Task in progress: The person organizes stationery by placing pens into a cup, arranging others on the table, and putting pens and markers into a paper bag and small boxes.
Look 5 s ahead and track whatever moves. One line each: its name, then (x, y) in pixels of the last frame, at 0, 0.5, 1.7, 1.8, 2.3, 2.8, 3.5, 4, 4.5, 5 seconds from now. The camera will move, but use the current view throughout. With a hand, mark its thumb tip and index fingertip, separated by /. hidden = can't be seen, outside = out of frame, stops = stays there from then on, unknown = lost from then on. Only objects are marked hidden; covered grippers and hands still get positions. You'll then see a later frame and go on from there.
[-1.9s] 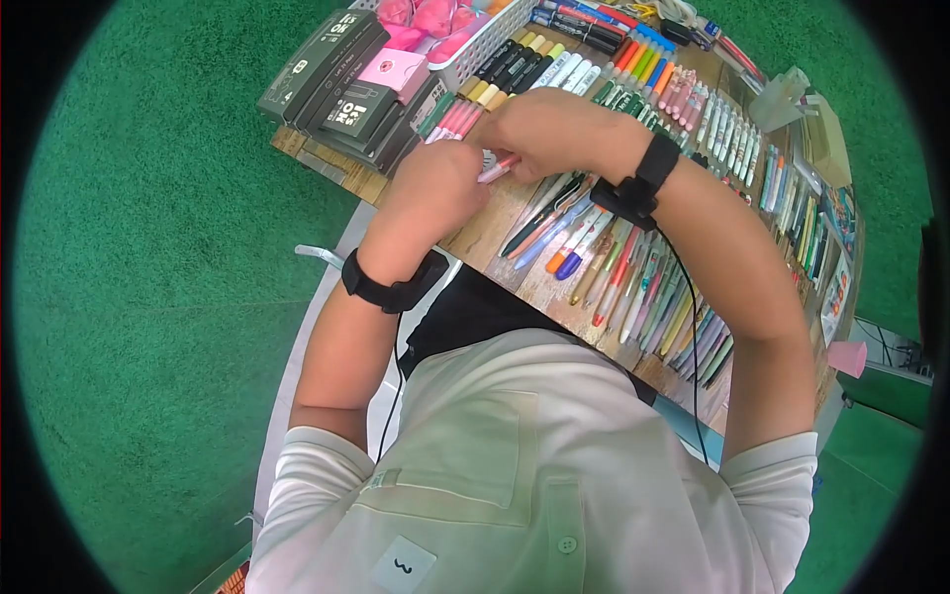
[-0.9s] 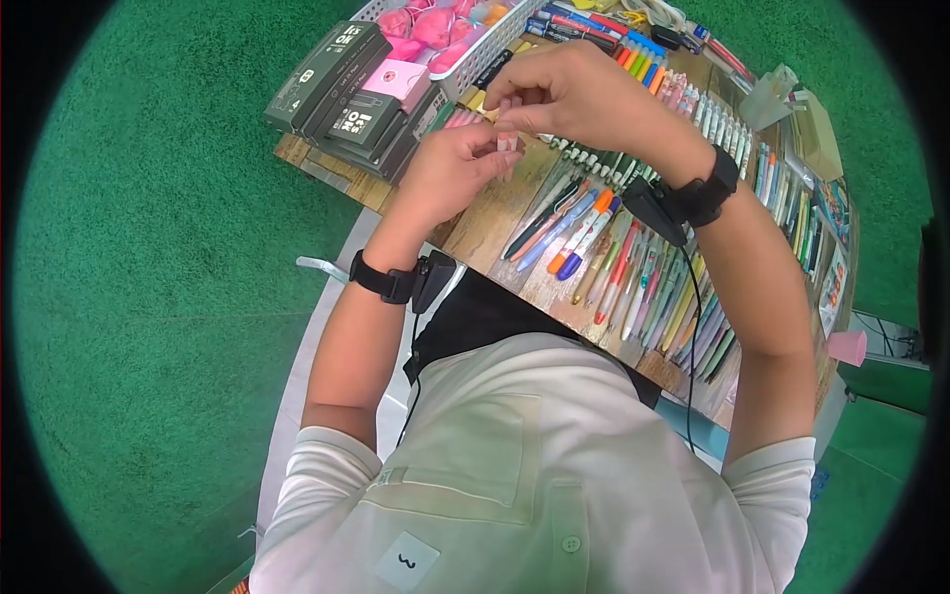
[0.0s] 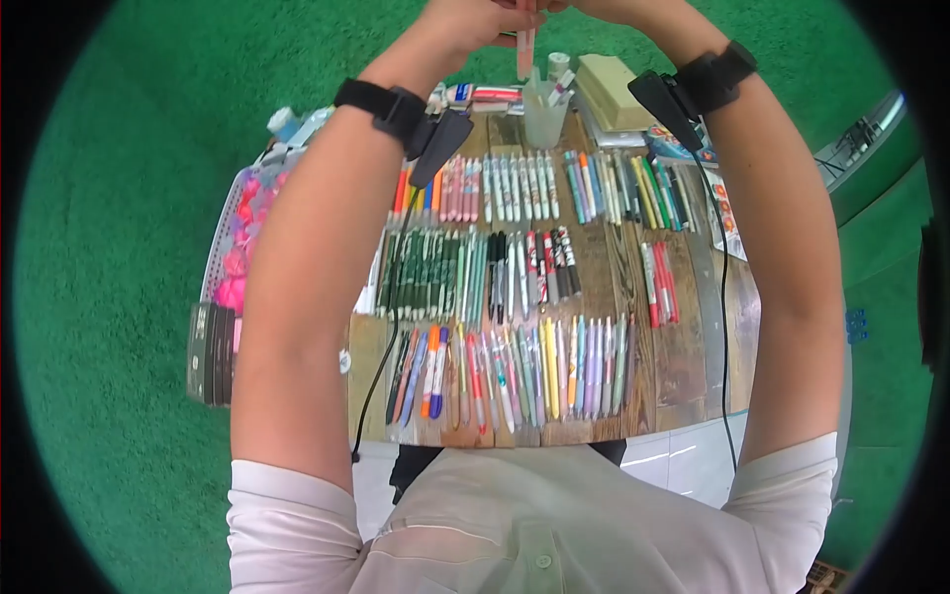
bunch of pink pens: (525, 39) (552, 76) hidden hidden hidden hidden hidden hidden hidden hidden
bunch of pink pens: (282, 400) (282, 400) (282, 400) (282, 400) (286, 404) (308, 416) (280, 391) (286, 399) (314, 341) (551, 33)
left hand: (544, 12)/(543, 13) (567, 60)/(562, 54) (290, 350)/(286, 341) (304, 378)/(300, 368) (320, 391)/(317, 389) (338, 412)/(327, 399) (341, 358)/(332, 348) (347, 347)/(350, 333) (342, 287)/(345, 282) (557, 16)/(559, 13)
right hand: outside (552, 40)/(548, 33) (347, 304)/(336, 300) (333, 331)/(325, 326) (327, 353)/(311, 355) (342, 369)/(326, 368) (317, 348)/(306, 332) (312, 350)/(297, 330) (324, 288)/(316, 274) (550, 7)/outside

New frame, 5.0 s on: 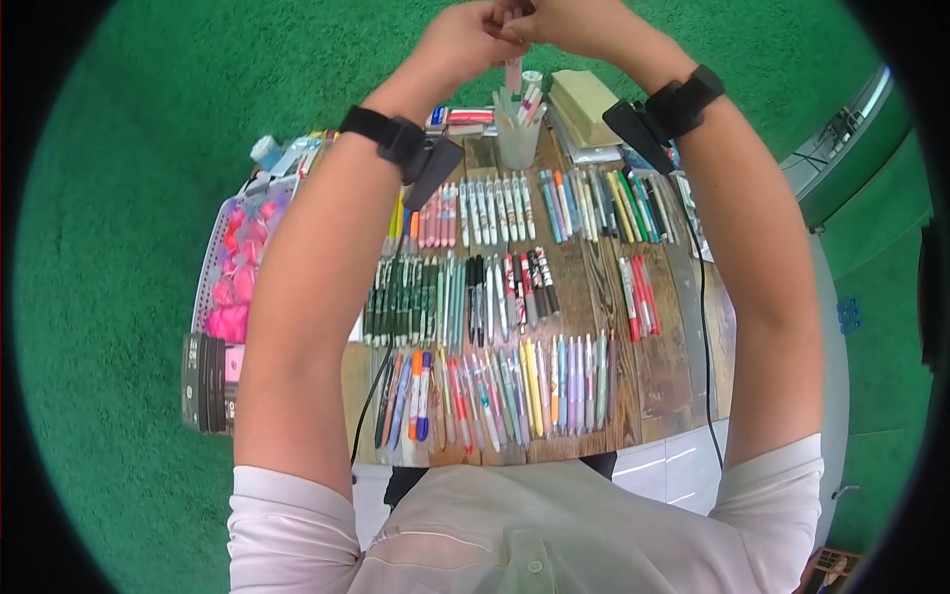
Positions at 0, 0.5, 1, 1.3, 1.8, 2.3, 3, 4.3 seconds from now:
bunch of pink pens: (514, 59) (528, 90) hidden hidden hidden hidden hidden hidden
bunch of pink pens: (289, 391) (289, 391) (289, 391) (289, 391) (290, 401) (318, 415) (314, 424) (310, 365)
left hand: (523, 37)/(525, 34) (526, 100)/(526, 71) (377, 115)/(379, 97) (282, 336)/(279, 322) (312, 422)/(308, 420) (320, 426)/(307, 421) (318, 433)/(308, 433) (334, 365)/(335, 353)
right hand: (514, 30)/(511, 16) (533, 95)/(528, 81) (493, 83)/(491, 70) (343, 289)/(331, 273) (307, 384)/(295, 386) (318, 399)/(303, 402) (319, 417)/(305, 413) (299, 370)/(295, 357)

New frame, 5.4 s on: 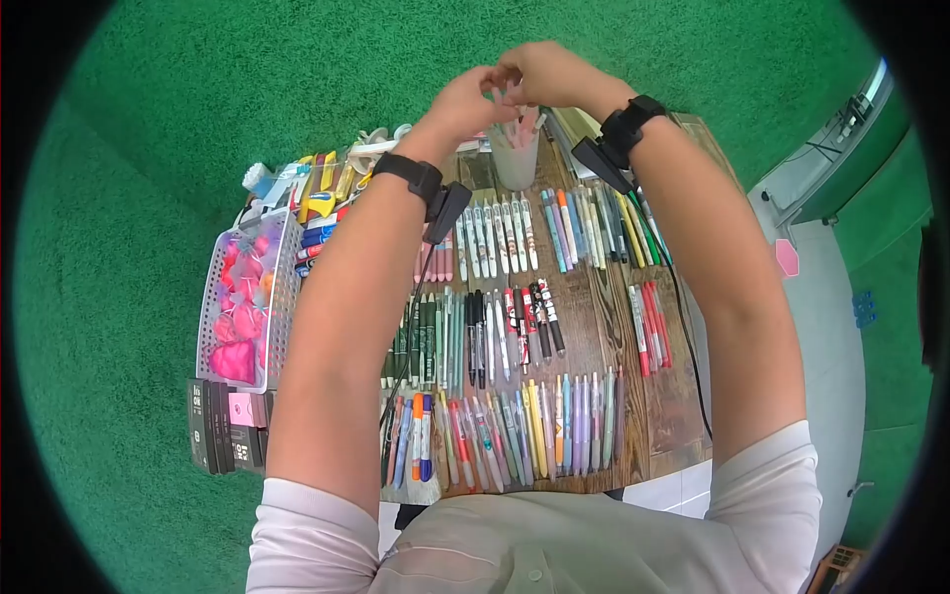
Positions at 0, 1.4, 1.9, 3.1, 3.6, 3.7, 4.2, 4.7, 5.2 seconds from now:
left hand: (514, 111)/(508, 84) (444, 155)/(420, 107) (237, 328)/(254, 365) (271, 335)/(280, 372) (273, 333)/(280, 369) (274, 333)/(281, 369) (281, 334)/(287, 369) (295, 331)/(298, 366) (297, 332)/(300, 367)
right hand: (511, 97)/(505, 80) (558, 159)/(568, 135) (745, 238)/(749, 279) (736, 259)/(739, 294) (743, 258)/(742, 297) (743, 260)/(742, 297) (725, 257)/(724, 291) (709, 257)/(710, 293) (707, 258)/(708, 294)

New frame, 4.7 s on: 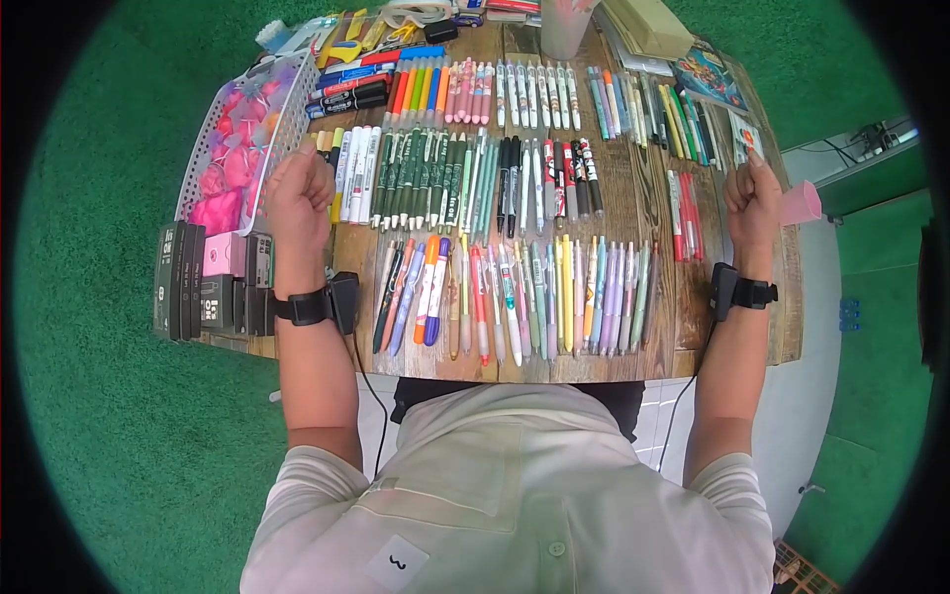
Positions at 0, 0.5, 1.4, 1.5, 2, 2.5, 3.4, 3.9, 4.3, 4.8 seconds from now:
left hand: (304, 144)/(299, 187) (307, 144)/(302, 187) (326, 147)/(320, 188) (333, 150)/(325, 191) (349, 151)/(334, 193) (356, 155)/(345, 192) (370, 159)/(368, 194) (417, 148)/(410, 149) (461, 139)/(461, 126) (461, 167)/(461, 161)

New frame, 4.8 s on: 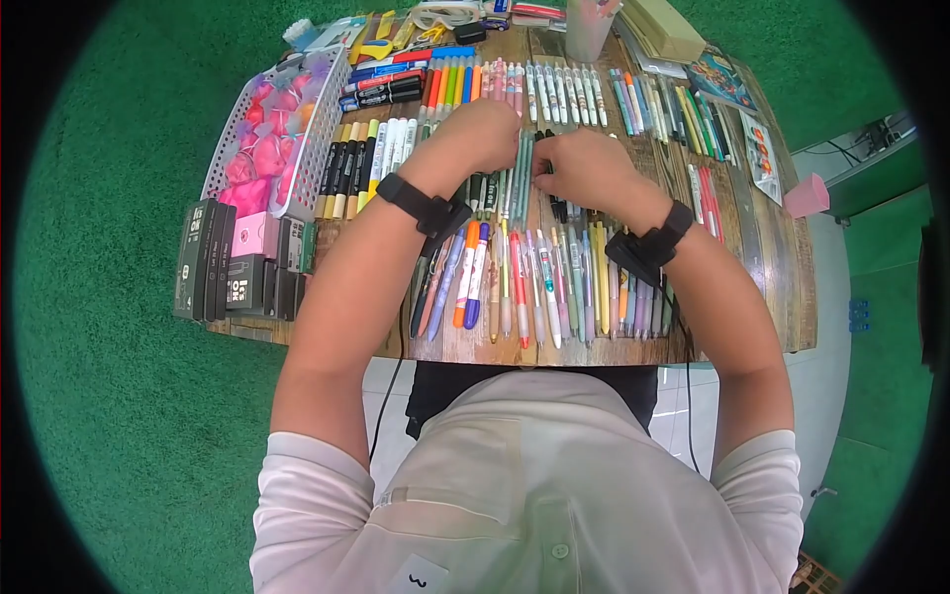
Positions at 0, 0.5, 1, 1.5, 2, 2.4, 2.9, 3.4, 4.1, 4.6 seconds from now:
bunch of pale green pens: (522, 175) (522, 175) (525, 174) (528, 172) (528, 173) (528, 173) (526, 172) (526, 171) (531, 146) (580, 20)
left hand: (499, 157)/(498, 151) (496, 160)/(495, 154) (504, 162)/(502, 160) (511, 155)/(506, 146) (510, 140)/(502, 125) (514, 142)/(505, 148) (520, 148)/(504, 150) (523, 150)/(506, 158) (543, 101)/(531, 112) (593, 1)/(588, 0)
right hand: (549, 180)/(548, 175) (561, 173)/(564, 166) (529, 168)/(560, 168) (531, 156)/(558, 158) (530, 158)/(558, 160) (532, 160)/(560, 159) (541, 164)/(555, 158) (541, 166)/(555, 157) (526, 140)/(537, 142) (579, 47)/(584, 47)

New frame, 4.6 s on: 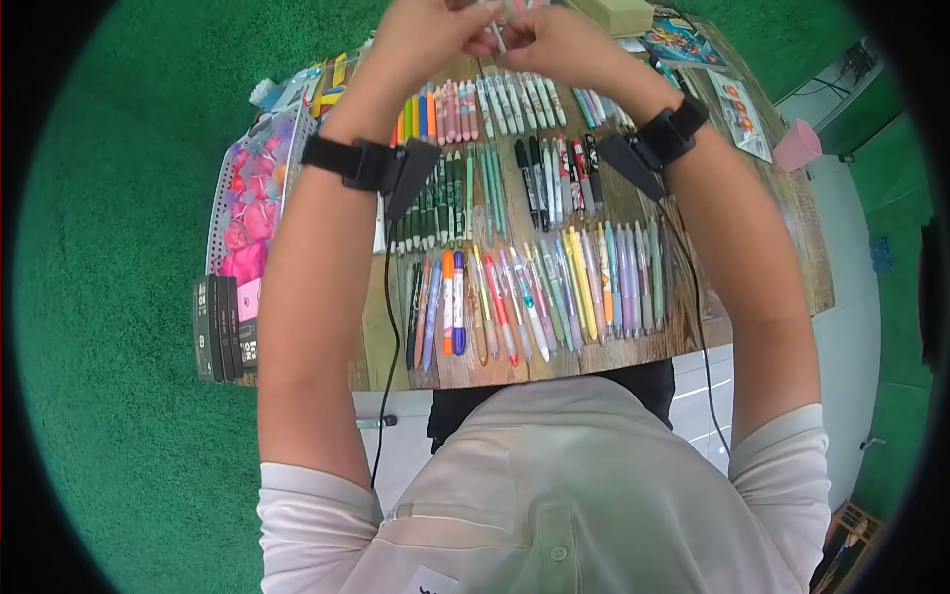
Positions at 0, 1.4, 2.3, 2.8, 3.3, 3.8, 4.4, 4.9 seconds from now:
bunch of pale green pens: (494, 30) outside hidden hidden hidden hidden hidden hidden
bunch of pale green pens: (493, 189) (493, 189) (492, 184) (499, 171) (499, 8) outside hidden hidden
left hand: (497, 7)/(494, 7) outside (460, 155)/(464, 163) (472, 147)/(470, 139) outside outside (455, 60)/(452, 57) (459, 148)/(461, 153)
right hand: (501, 58)/(510, 54) outside (495, 176)/(512, 179) (482, 165)/(511, 174) (501, 24)/(511, 24) outside (523, 75)/(536, 82) (489, 175)/(515, 180)

